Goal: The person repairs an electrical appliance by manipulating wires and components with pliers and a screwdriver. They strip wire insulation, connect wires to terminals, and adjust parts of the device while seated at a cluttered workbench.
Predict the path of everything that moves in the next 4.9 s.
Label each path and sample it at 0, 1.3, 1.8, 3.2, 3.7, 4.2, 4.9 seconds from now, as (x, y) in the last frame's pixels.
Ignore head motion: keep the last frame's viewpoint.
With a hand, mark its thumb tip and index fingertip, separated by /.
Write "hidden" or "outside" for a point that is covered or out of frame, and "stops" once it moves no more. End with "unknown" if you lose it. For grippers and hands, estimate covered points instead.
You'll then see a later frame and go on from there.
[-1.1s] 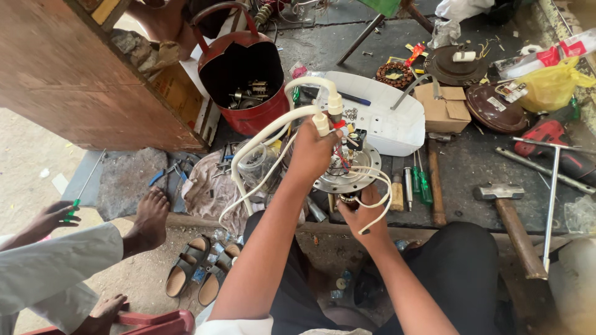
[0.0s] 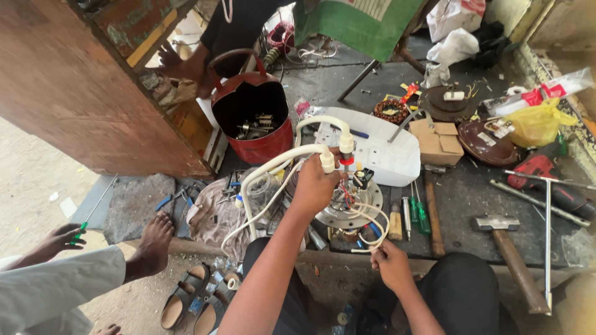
left hand: (345, 176)/(343, 155) (337, 173)/(342, 153) (337, 172)/(344, 153) (338, 174)/(344, 156) (334, 173)/(337, 160) (338, 184)/(335, 180) (346, 182)/(349, 172)
right hand: (371, 246)/(370, 249) (370, 175)/(354, 205) (366, 236)/(382, 206) (307, 286)/(313, 259) (383, 249)/(388, 242) (367, 250)/(371, 244) (367, 251)/(374, 244)

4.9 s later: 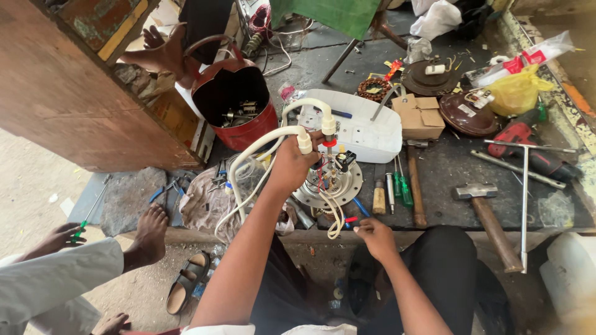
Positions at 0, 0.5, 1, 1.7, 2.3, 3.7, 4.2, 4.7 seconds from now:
round metal heater assembly with white hoses and cord: (327, 177) (330, 178) (341, 174) (334, 179) (333, 176) (330, 181) (325, 184) (320, 184)
T-handle socket wrench with yellow grip: hidden hidden hidden hidden hidden hidden outside (370, 51)
left hand: (318, 156)/(321, 146) (324, 156)/(325, 145) (336, 151)/(341, 131) (330, 157)/(331, 145) (328, 155)/(329, 146) (324, 156)/(330, 135) (319, 160)/(326, 137) (314, 161)/(322, 138)
right hand: (348, 223)/(356, 217) (362, 255)/(368, 249) (361, 264)/(364, 261) (353, 266)/(358, 265) (346, 286)/(351, 278) (412, 143)/(418, 124) (322, 27)/outside outside

